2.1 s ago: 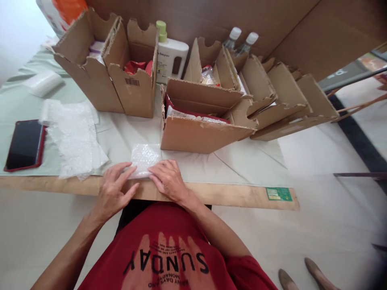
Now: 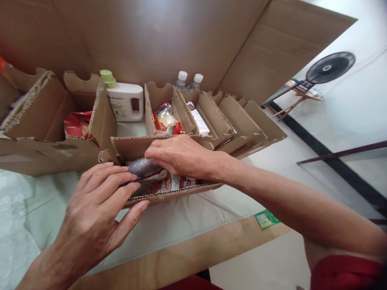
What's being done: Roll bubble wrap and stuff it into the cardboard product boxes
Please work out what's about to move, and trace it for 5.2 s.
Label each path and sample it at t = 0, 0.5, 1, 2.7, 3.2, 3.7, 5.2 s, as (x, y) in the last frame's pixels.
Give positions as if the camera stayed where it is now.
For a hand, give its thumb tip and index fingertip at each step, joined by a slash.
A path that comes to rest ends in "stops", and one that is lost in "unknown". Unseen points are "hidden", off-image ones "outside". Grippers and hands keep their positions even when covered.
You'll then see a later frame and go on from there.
bubble wrap piece: (144, 167) (148, 167) (154, 163) (156, 157) (131, 177) (148, 163) (134, 113)
cardboard box with white and maroon pouch: (163, 173) (163, 173) (159, 177) (164, 175) (132, 193) (149, 178) (126, 102)
cardboard box with red packets: (79, 129) (79, 129) (79, 129) (79, 129) (79, 129) (79, 129) (59, 146)
left hand: (146, 200)/(147, 191) (144, 193)/(148, 180) (125, 204)/(119, 174) unknown
right hand: (158, 158)/(155, 162) (159, 161)/(168, 167) (203, 192)/(203, 166) (237, 219)/(231, 174) (184, 215)/(184, 187) (169, 217)/(172, 199) (79, 175)/(78, 176)

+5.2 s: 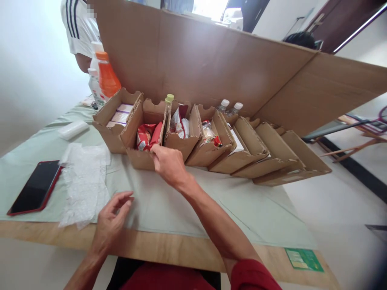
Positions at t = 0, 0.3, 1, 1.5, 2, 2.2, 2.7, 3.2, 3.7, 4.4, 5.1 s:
cardboard box with red packets: (146, 137) (159, 189) (180, 166) (174, 161) stops
bubble wrap sheet: (85, 182) (85, 182) (85, 182) (85, 182) (85, 182) (83, 180) (76, 188) (167, 215) (171, 217) (169, 219) (179, 248)
left hand: (131, 199)/(130, 193) (125, 206)/(108, 186) (155, 180)/(151, 169) (114, 219)/(120, 210) (82, 235)/(90, 227) (82, 236)/(90, 230) (39, 230)/(83, 213) (140, 210)/(136, 201) (154, 216)/(156, 209) (136, 214)/(133, 214) (156, 256)/(171, 241)
right hand: (153, 156)/(150, 157) (203, 206)/(196, 204) (223, 180)/(210, 164) (151, 202)/(146, 204) (88, 200)/(88, 203) (76, 216)/(80, 204) (99, 203)/(89, 208) (216, 227)/(197, 223) (177, 231)/(167, 226) (197, 223)/(197, 225) (188, 283)/(180, 272)

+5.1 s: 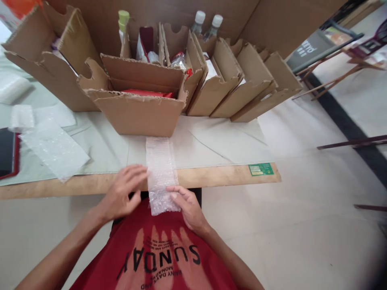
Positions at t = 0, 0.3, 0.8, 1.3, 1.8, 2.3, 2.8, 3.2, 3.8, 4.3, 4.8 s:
cardboard box with red packets: (138, 100) (138, 100) (138, 100) (138, 100) (138, 100) (138, 100) (138, 100) (138, 100) (138, 100) (158, 95) (243, 5)
bubble wrap sheet: (161, 175) (159, 160) (159, 157) (157, 153) (154, 154) (155, 161) (186, 131) (118, 70) (127, 102) (127, 102) (113, 110)
left hand: (142, 182)/(153, 170) (147, 178)/(150, 173) (148, 181)/(153, 170) (149, 166)/(151, 156) (145, 155)/(143, 151) (154, 161)/(156, 160) (139, 138)/(137, 108) (115, 111)/(119, 103) (112, 120)/(75, 87) (125, 113)/(129, 106) (158, 73)/(156, 45)
right hand: (170, 193)/(165, 190) (181, 182)/(177, 170) (162, 175)/(157, 174) (163, 167)/(159, 165) (160, 161)/(157, 157) (163, 165)/(161, 157) (201, 119)/(198, 118) (130, 60)/(127, 68) (190, 57)/(178, 44) (191, 114)/(190, 111) (291, 56)/(283, 38)

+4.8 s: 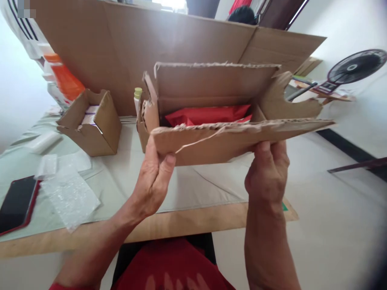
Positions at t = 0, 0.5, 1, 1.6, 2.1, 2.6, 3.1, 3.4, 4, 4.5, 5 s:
cardboard box with red packets: (215, 119) (185, 132) (101, 166) (94, 160) (114, 138) (119, 118) stops
cardboard box with white and purple packs: (91, 122) (91, 122) (91, 122) (91, 122) (91, 122) (91, 122) (83, 121) (68, 148) (98, 161) (130, 173) (150, 151)
bubble wrap sheet: (125, 161) (112, 171) (95, 184) (111, 167) (121, 156) (125, 126) hidden hidden hidden hidden hidden
left hand: (166, 152)/(163, 130) (154, 163)/(149, 144) (122, 203)/(99, 190) (131, 203)/(98, 190) (147, 181)/(123, 165) (133, 166)/(128, 156) (115, 200)/(112, 189) (74, 213)/(75, 195) (87, 184)/(59, 174) (109, 196)/(92, 188) (106, 197)/(100, 185)
right hand: (254, 136)/(246, 122) (224, 142)/(222, 127) (134, 145)/(141, 130) (111, 151)/(118, 133) (139, 157)/(136, 151) (139, 158)/(136, 156) (86, 129)/(87, 128) (79, 167)/(77, 166) (140, 188)/(141, 156) (160, 190)/(168, 165) (182, 177)/(186, 165)

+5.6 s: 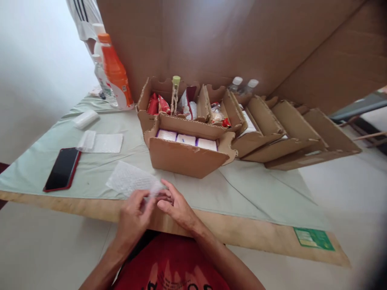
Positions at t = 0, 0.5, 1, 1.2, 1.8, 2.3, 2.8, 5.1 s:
bubble wrap sheet: (134, 181) (190, 191) (187, 191) (191, 192) (189, 200) (183, 202) (184, 199) (188, 141)
left hand: (151, 198)/(151, 194) (169, 198)/(174, 192) (171, 192)/(174, 188) (167, 191)/(170, 187) (160, 191)/(155, 190) (160, 194)/(150, 176) (158, 195)/(146, 173) unknown
right hand: (155, 204)/(158, 182) (223, 192)/(225, 181) (191, 204)/(185, 195) (223, 200)/(217, 197) (217, 198)/(217, 196) (208, 203)/(213, 185) (215, 200)/(218, 185) (219, 144)/(216, 151)

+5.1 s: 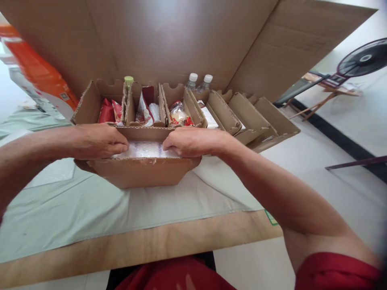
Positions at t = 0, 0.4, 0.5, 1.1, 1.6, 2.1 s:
cardboard box with white and purple packs: (145, 160) (145, 160) (143, 159) (175, 143) (188, 165) (13, 222)
bubble wrap sheet: (145, 150) (145, 150) (145, 150) (170, 127) (174, 156) outside
right hand: (178, 148)/(176, 157) (192, 176)/(192, 157) (178, 176)/(181, 156) (217, 178)/(222, 142) (212, 186)/(213, 158) (75, 193)/(88, 155)

